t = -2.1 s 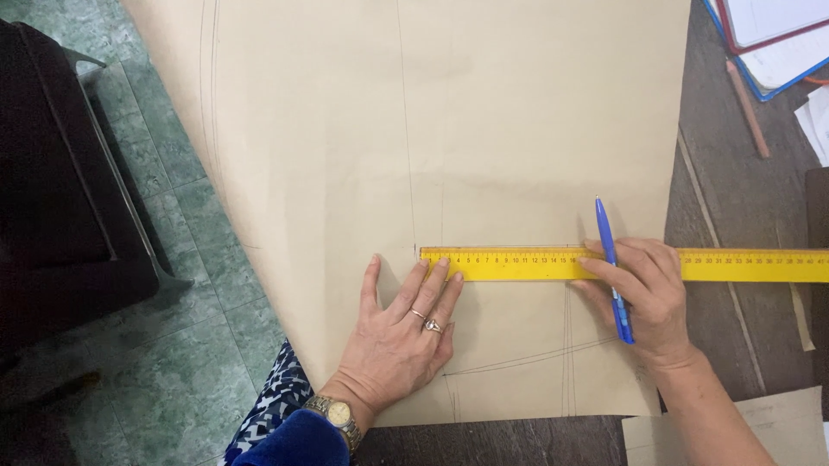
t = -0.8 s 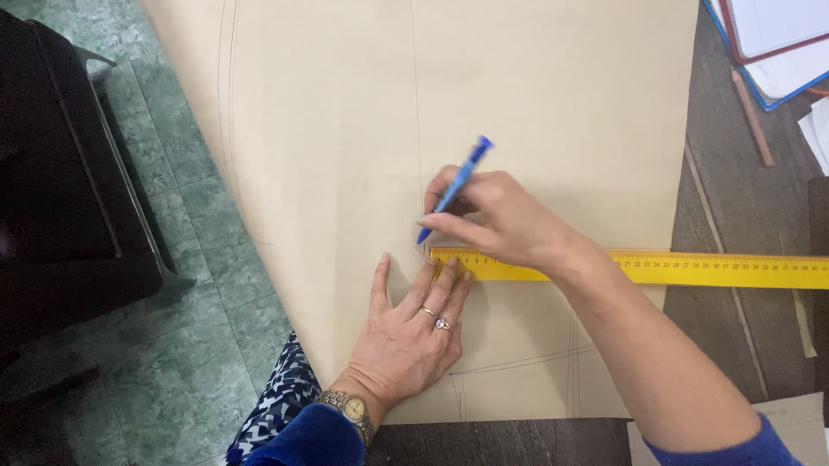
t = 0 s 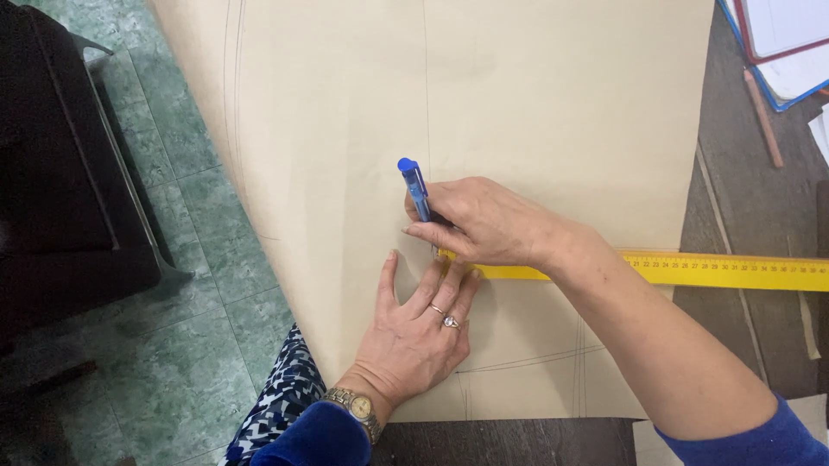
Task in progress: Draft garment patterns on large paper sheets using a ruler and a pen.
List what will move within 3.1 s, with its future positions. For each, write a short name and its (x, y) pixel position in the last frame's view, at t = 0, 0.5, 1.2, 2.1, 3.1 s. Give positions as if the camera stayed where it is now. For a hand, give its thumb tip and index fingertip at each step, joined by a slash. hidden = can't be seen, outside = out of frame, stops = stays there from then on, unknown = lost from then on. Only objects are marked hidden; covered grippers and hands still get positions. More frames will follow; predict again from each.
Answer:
yellow ruler: (658, 268) (658, 267) (656, 268) (679, 285) (711, 194)
blue pen: (420, 199) (419, 200) (425, 205) (708, 275) (707, 337)
left hand: (463, 323)/(477, 271) (464, 324)/(477, 271) (463, 324)/(478, 271) (465, 330)/(478, 280) (415, 302)/(444, 220)
right hand: (413, 231)/(428, 229) (412, 232)/(429, 229) (416, 230)/(431, 230) (676, 314)/(679, 273) (666, 307)/(698, 322)

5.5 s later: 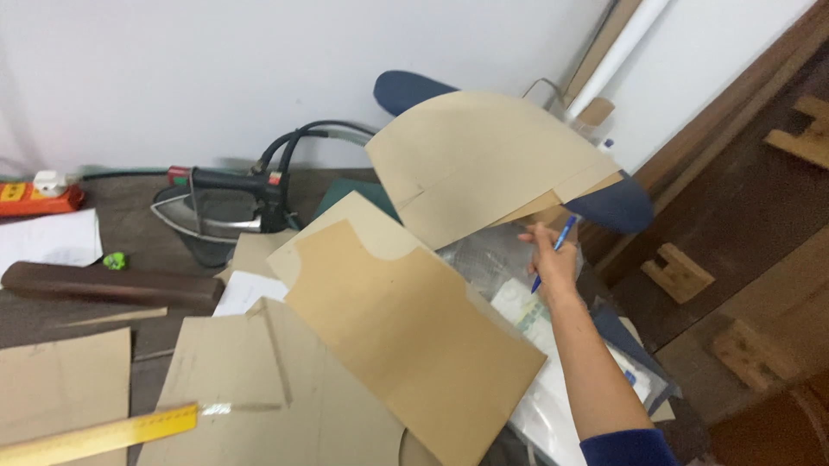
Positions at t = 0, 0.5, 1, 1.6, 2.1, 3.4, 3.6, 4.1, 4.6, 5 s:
yellow ruler: (84, 441) (84, 441) (84, 441) (84, 441) outside outside stops
blue pen: (554, 251) (553, 201) (330, 315) outside (72, 422) outside outside outside (42, 390) (282, 359)
long cardboard dress pattern with dart lines: (482, 162) (481, 159) (177, 280) outside outside outside hidden outside outside outside
right hand: (539, 226)/(528, 231) (517, 190)/(545, 202) (228, 321)/(245, 343) outside outside/(87, 421) outside outside outside outside/(18, 315) (254, 342)/(265, 352)

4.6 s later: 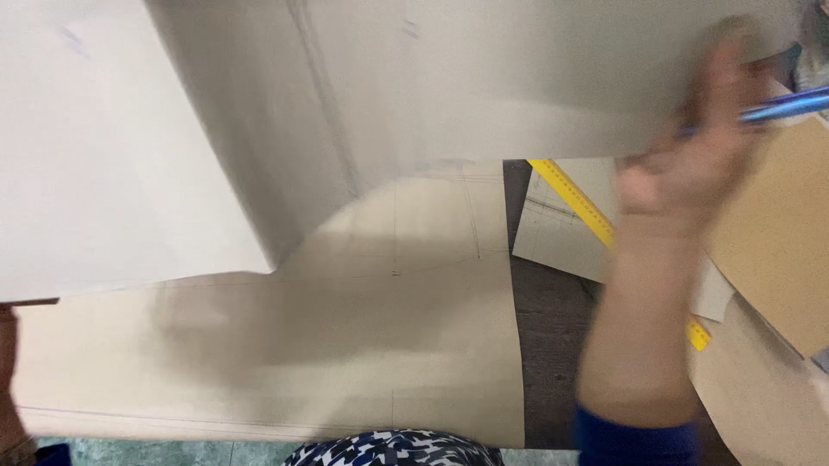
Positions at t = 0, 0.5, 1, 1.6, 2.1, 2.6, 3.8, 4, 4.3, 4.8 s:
blue pen: (771, 111) (645, 188) (614, 221) (624, 241) (622, 241) (585, 250) (575, 248) stops
long cardboard dress pattern with dart lines: (285, 116) (404, 188) (412, 186) (409, 191) (410, 190) stops
right hand: (705, 56)/(711, 42) (616, 166)/(623, 178) (579, 207)/(593, 214) (588, 235)/(599, 241) (584, 230)/(591, 238) (550, 232)/(557, 250) (536, 248)/(545, 260) stops

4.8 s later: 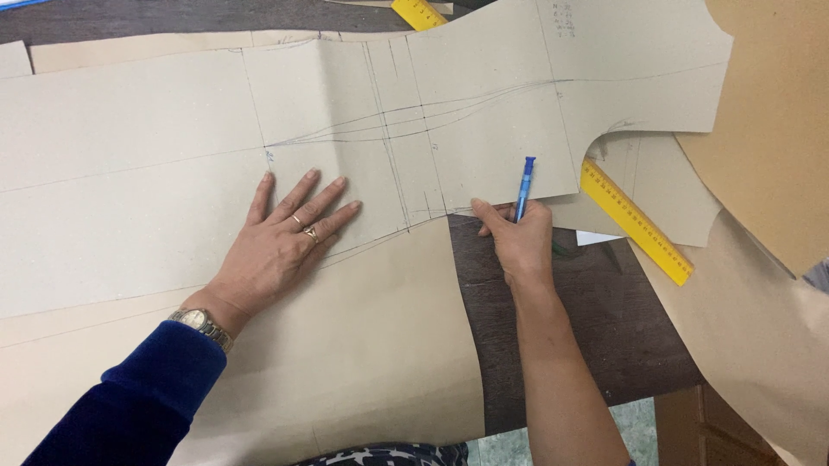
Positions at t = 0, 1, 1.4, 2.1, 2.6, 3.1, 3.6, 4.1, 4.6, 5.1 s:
blue pen: (522, 199) (528, 197) (527, 199) (525, 198) (575, 207) (494, 213) (484, 206) (490, 200) (586, 190) (592, 191)
left hand: (334, 238)/(359, 207) (256, 290)/(301, 247) (213, 304)/(281, 257) (366, 241)/(394, 210) (363, 238)/(393, 211) (367, 239)/(394, 203) (387, 244)/(416, 202) (417, 238)/(445, 209) stops
right hand: (475, 202)/(487, 214) (480, 206)/(494, 218) (480, 207)/(492, 217) (478, 204)/(490, 212) (549, 206)/(521, 222) (468, 199)/(455, 183) (454, 202)/(454, 178) (471, 189)/(470, 167) (554, 163)/(581, 169) (560, 161)/(583, 167)

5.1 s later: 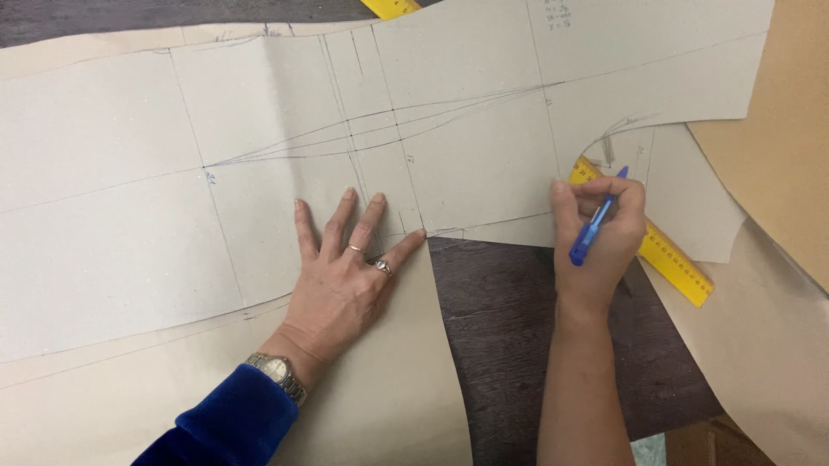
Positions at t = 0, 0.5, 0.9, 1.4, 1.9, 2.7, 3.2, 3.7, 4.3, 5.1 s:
blue pen: (597, 217) (609, 217) (572, 213) (571, 215) (572, 217) (598, 215) (448, 250) (431, 260) stops
long cardboard dress pattern with dart lines: (241, 160) (243, 160) (244, 157) (246, 158) (246, 158) (246, 159) (229, 162) (224, 166) stops
left hand: (394, 265)/(423, 233) (390, 264)/(422, 232) (393, 263)/(420, 228) (396, 264)/(421, 226) (396, 264)/(420, 227) (398, 262)/(423, 226) (395, 273)/(416, 233) (322, 297)/(348, 257) (123, 362)/(214, 311) (140, 353)/(199, 312)
right hand: (559, 181)/(587, 188) (577, 177)/(590, 188) (540, 180)/(560, 193) (544, 179)/(558, 195) (545, 179)/(559, 197) (567, 183)/(587, 186) (423, 223)/(409, 218) (392, 245)/(392, 237) stops

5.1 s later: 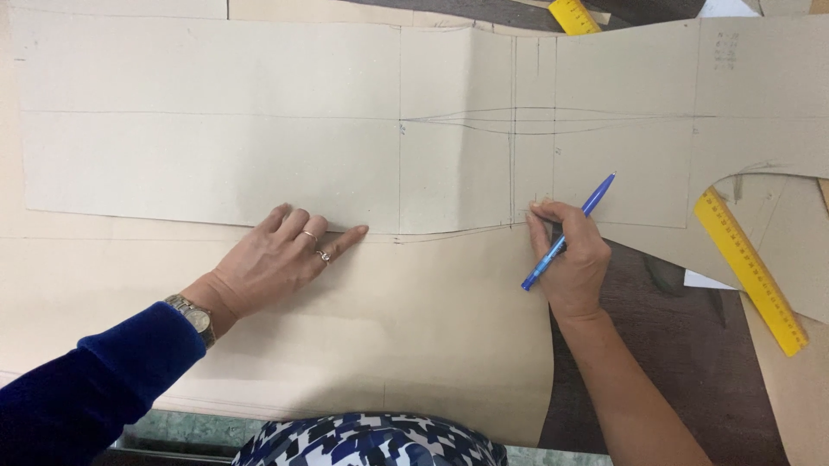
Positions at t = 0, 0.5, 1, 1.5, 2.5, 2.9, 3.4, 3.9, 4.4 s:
blue pen: (567, 233) (570, 233) (571, 233) (570, 232) (570, 231) (569, 234) (610, 235) (660, 258) (468, 269)
left hand: (308, 251)/(356, 232) (307, 251)/(354, 236) (312, 254)/(353, 237) (313, 250)/(355, 235) (375, 229)/(365, 225) (379, 216)/(478, 214) (378, 219)/(503, 222) (413, 198)/(514, 221) (414, 226)/(514, 223)
right hand: (531, 214)/(539, 207) (533, 214)/(541, 208) (533, 214)/(542, 208) (533, 214)/(541, 206) (534, 212)/(541, 207) (539, 212)/(542, 207) (593, 208)/(581, 202) (643, 226)/(597, 216) (437, 258)/(433, 247)

